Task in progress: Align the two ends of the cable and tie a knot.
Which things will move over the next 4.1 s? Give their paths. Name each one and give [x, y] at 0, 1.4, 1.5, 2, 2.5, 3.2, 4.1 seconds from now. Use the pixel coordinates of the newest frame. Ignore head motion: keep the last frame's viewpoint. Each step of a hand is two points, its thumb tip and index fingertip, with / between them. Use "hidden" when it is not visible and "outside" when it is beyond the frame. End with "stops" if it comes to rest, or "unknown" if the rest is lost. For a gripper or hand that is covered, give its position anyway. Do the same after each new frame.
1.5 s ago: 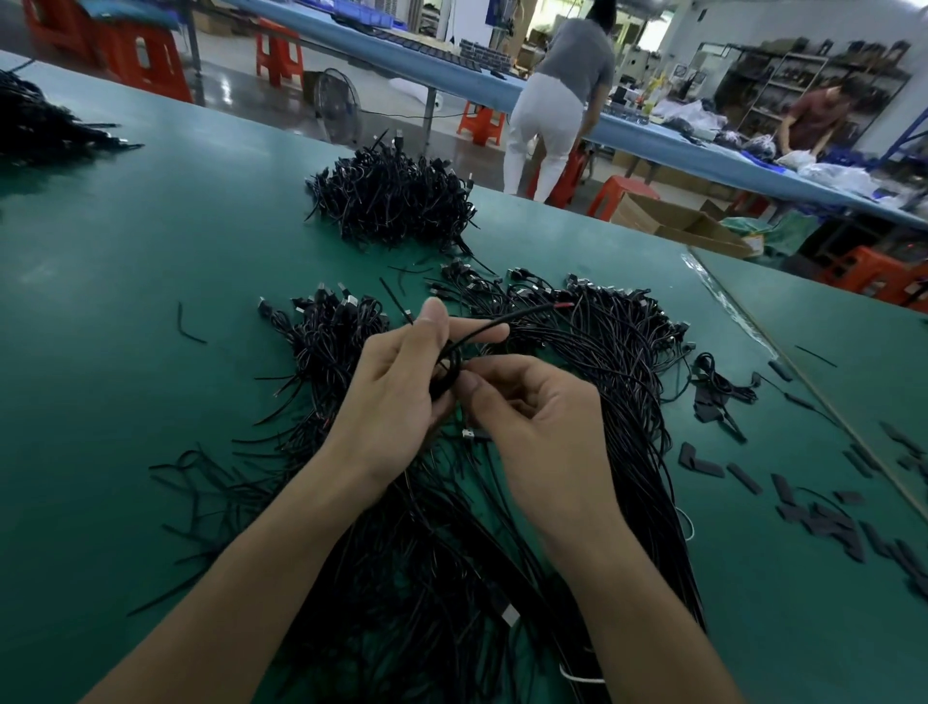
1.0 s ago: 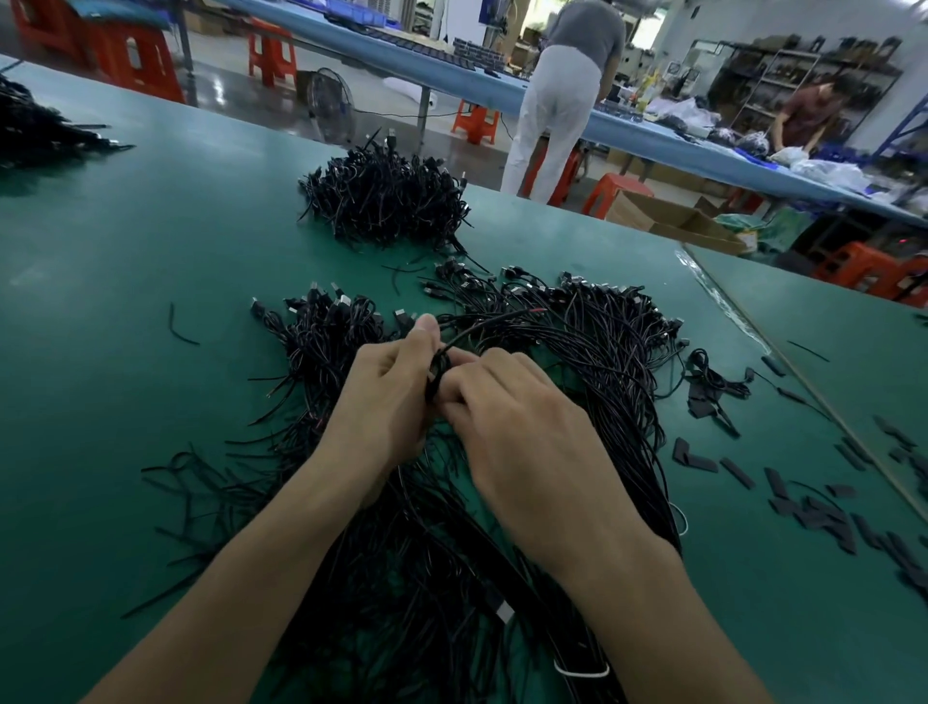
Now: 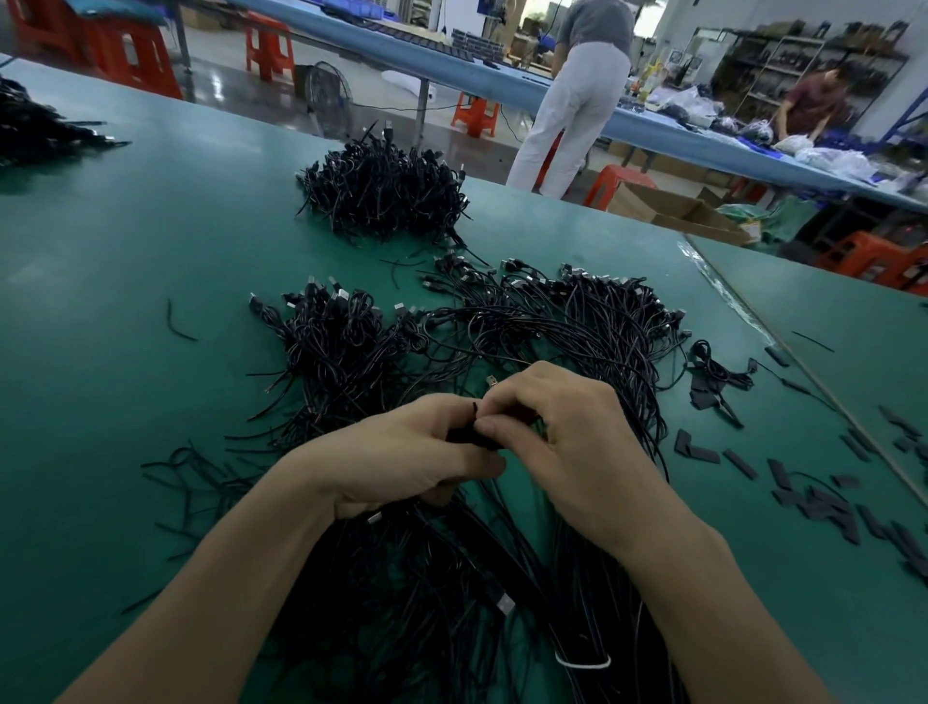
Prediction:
black USB cable: [470, 433] [502, 371] [498, 369] [490, 369] [516, 408] [491, 378] [488, 365]
left hand: [503, 460]/[494, 460] [502, 397]/[512, 358] [495, 385]/[503, 350] [474, 347]/[513, 329] [511, 383]/[535, 374] [468, 332]/[513, 332] [495, 371]/[471, 378]
right hand: [481, 418]/[476, 417] [511, 375]/[507, 389] [507, 371]/[497, 393] [503, 367]/[493, 393] [531, 362]/[515, 381] [503, 383]/[497, 406] [505, 368]/[500, 377]

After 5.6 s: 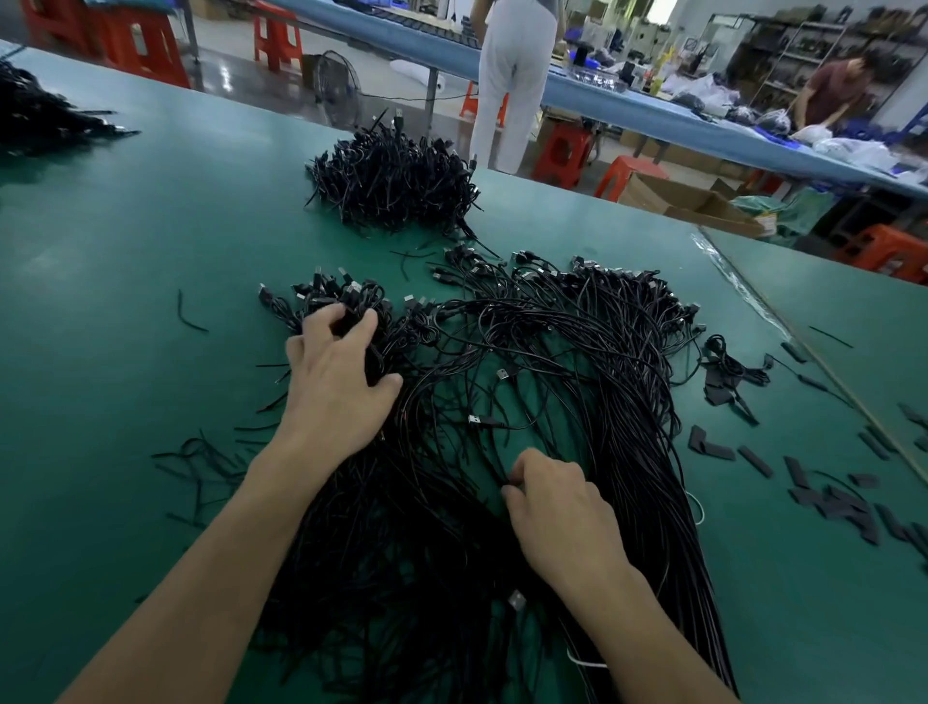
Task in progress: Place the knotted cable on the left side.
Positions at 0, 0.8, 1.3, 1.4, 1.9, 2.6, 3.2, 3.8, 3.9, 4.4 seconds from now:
black USB cable: hidden hidden hidden hidden hidden hidden [449, 495] [480, 384] [469, 383] [476, 374]
left hand: [397, 374]/[366, 310] [404, 364]/[422, 360] [458, 370]/[450, 374] [466, 336]/[468, 376] [428, 333]/[439, 351] [437, 370]/[439, 371] [484, 401]/[475, 426] [519, 470]/[467, 462] [492, 427]/[443, 424] [487, 394]/[430, 370]
right hand: [503, 473]/[514, 476] [405, 458]/[421, 466] [425, 413]/[401, 409] [435, 393]/[409, 376] [451, 431]/[406, 420] [480, 424]/[479, 440] [440, 456]/[439, 520] [493, 389]/[472, 404] [478, 398]/[460, 422] [519, 385]/[512, 415]

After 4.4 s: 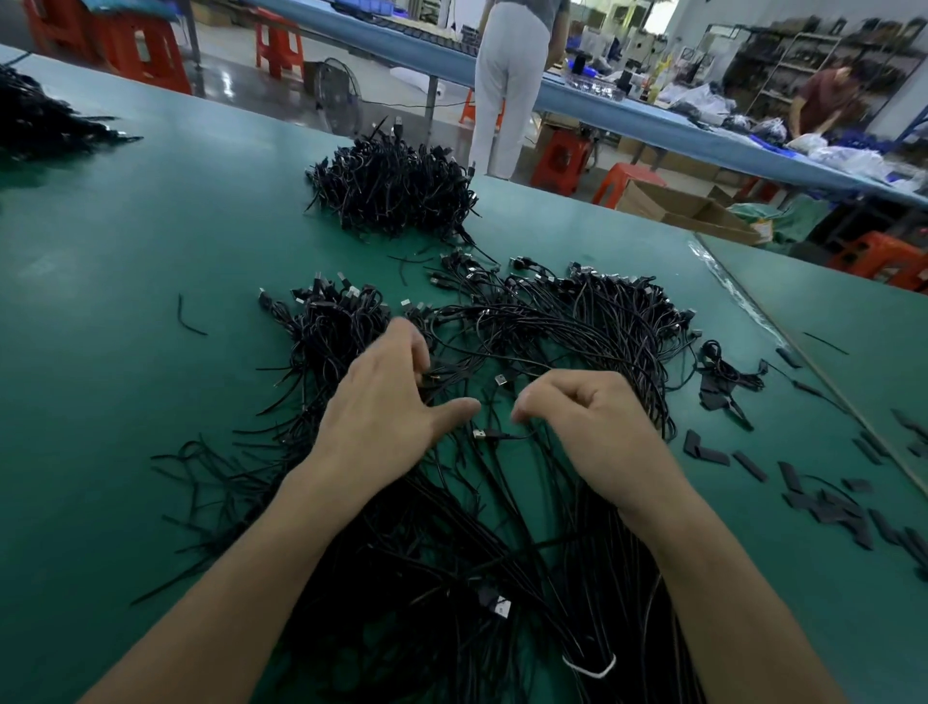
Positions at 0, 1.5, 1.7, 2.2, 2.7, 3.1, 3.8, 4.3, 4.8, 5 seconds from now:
black USB cable: [471, 377] [434, 431] [478, 428] [447, 428] [478, 415] [445, 390] [481, 451] [505, 380] [456, 398] [484, 457]
left hand: [483, 397]/[426, 373] [430, 312]/[486, 318] [505, 348]/[530, 429] [504, 343]/[500, 440] [502, 347]/[531, 397] [488, 316]/[481, 400] [524, 396]/[532, 492] [492, 333]/[480, 424] [464, 329]/[501, 330] [522, 376]/[541, 458]
right hand: [514, 388]/[507, 418] [455, 433]/[468, 469] [481, 398]/[485, 430] [507, 362]/[505, 399] [482, 413]/[495, 443] [520, 363]/[504, 412] [539, 359]/[533, 398] [489, 395]/[471, 403] [471, 439]/[511, 491] [492, 420]/[509, 434]

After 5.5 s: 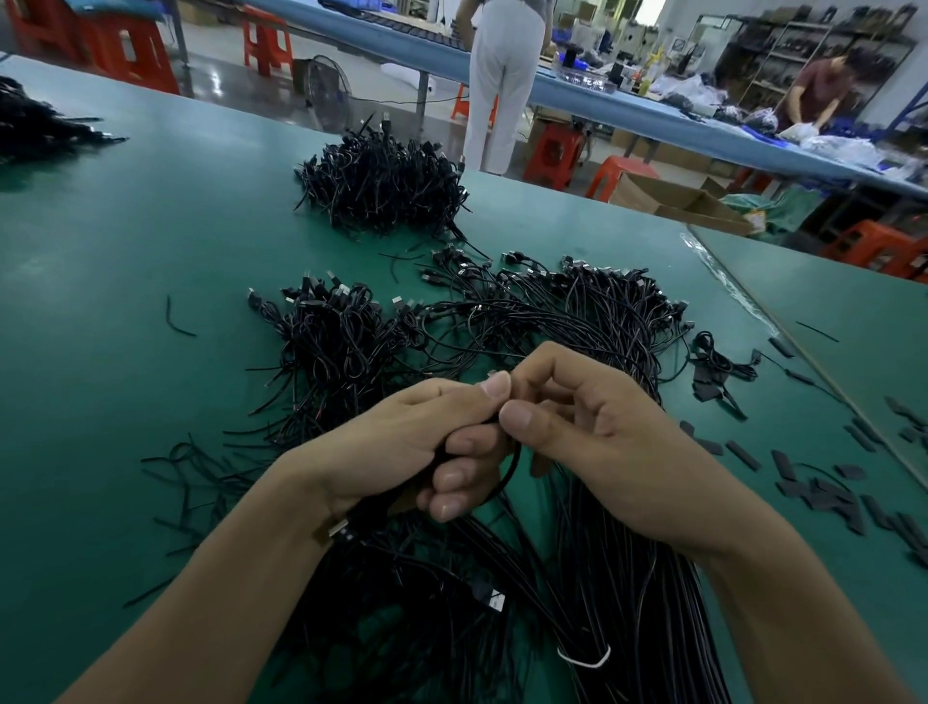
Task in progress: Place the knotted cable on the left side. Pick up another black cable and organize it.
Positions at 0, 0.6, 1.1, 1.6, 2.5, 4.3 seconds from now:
black USB cable: [452, 453] [448, 451] [439, 366] [428, 348] [471, 381] [500, 410]
left hand: [510, 375]/[462, 447] [478, 398]/[476, 460] [437, 309]/[436, 389] [420, 291]/[444, 415] [479, 323]/[528, 372] [536, 453]/[482, 466]
right hand: [499, 412]/[509, 420] [467, 412]/[494, 430] [518, 355]/[482, 401] [374, 506]/[374, 494] [492, 334]/[482, 326] [461, 424]/[456, 423]

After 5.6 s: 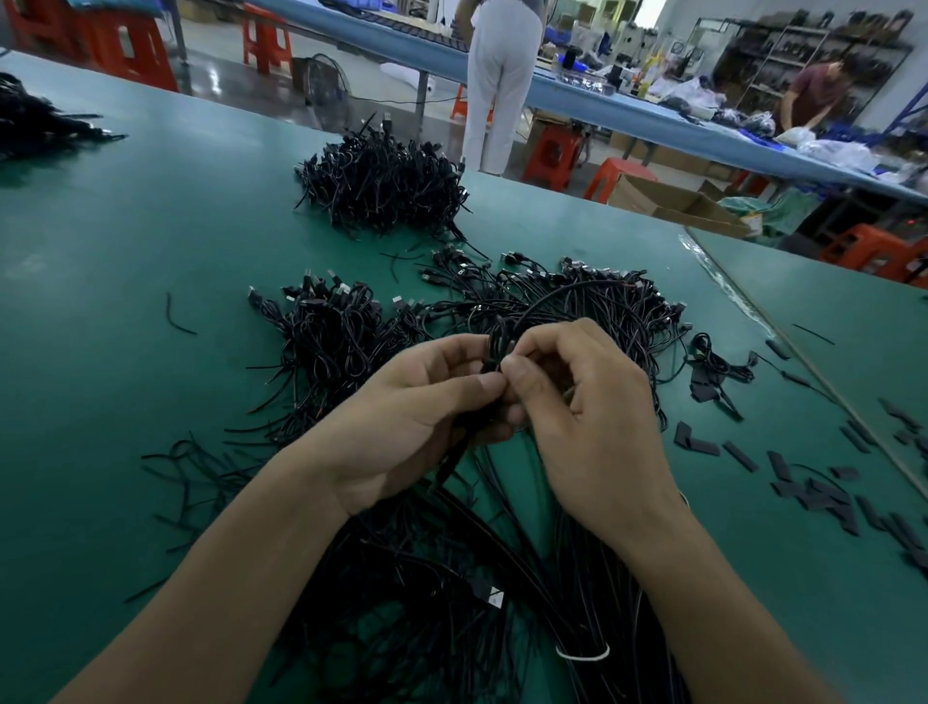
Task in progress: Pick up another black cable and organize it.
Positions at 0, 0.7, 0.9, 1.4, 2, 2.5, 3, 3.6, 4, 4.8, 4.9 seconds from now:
black USB cable: [496, 366] [484, 374] [493, 345] [514, 334] [484, 333] [535, 375] [513, 338] [449, 344] [357, 310] hidden hidden
coiled black USB cable: [448, 575] [448, 575] [448, 575] [448, 575] [448, 575] [448, 575] [448, 575] [448, 575] [412, 551] [501, 413] [484, 406]
left hand: [513, 380]/[518, 370] [458, 328]/[509, 347] [508, 354]/[485, 265] [484, 377]/[541, 358] [510, 344]/[524, 300] [499, 409]/[561, 372] [481, 308]/[515, 401] [467, 372]/[465, 356] [390, 304]/[351, 293] [512, 351]/[503, 365] [507, 336]/[506, 360]
right hand: [505, 358]/[503, 366] [501, 360]/[490, 388] [509, 356]/[500, 379] [535, 328]/[525, 340] [489, 357]/[476, 357] [554, 332]/[544, 341] [509, 356]/[503, 351] [490, 396]/[479, 421] [380, 569]/[384, 527] [503, 410]/[501, 379] [498, 419]/[495, 386]

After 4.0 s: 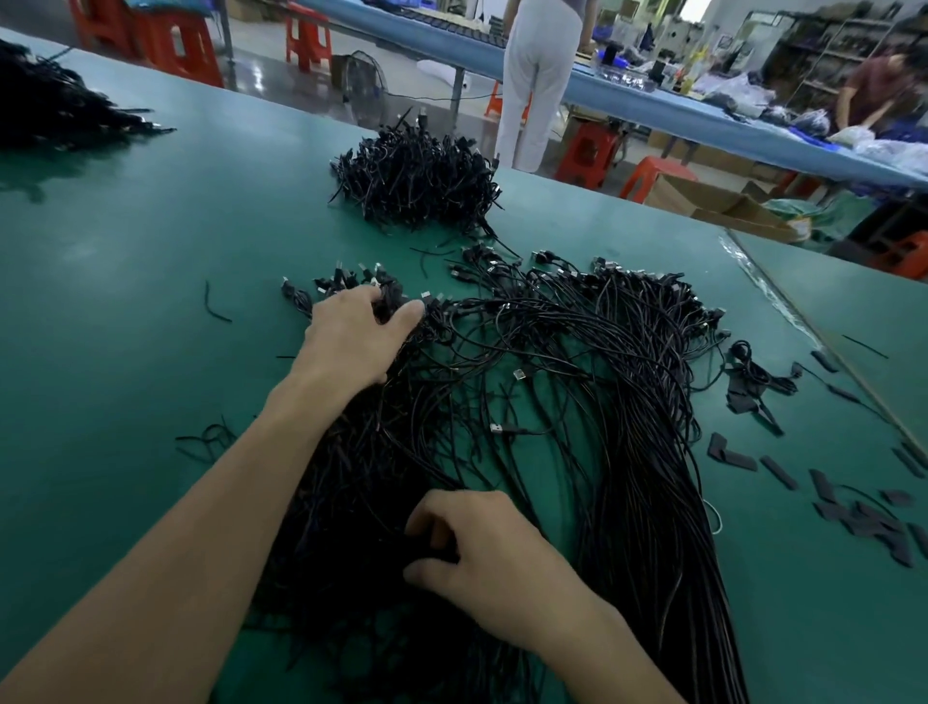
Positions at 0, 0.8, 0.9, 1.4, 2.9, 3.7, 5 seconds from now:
coiled black USB cable: [432, 549] [529, 413] [512, 406] [396, 291] hidden hidden hidden
black USB cable: hidden hidden hidden hidden [512, 376] [530, 324] [512, 421]
left hand: [418, 299]/[380, 287] [542, 351]/[532, 365] [538, 335]/[535, 360] [419, 316]/[406, 279] [491, 274]/[471, 331] [452, 267]/[447, 325] [532, 342]/[571, 378]
right hand: [398, 564]/[404, 522] [529, 411]/[529, 379] [524, 420]/[522, 385] [513, 467]/[508, 454] [590, 405]/[596, 451] [663, 370]/[635, 409] [507, 419]/[528, 474]

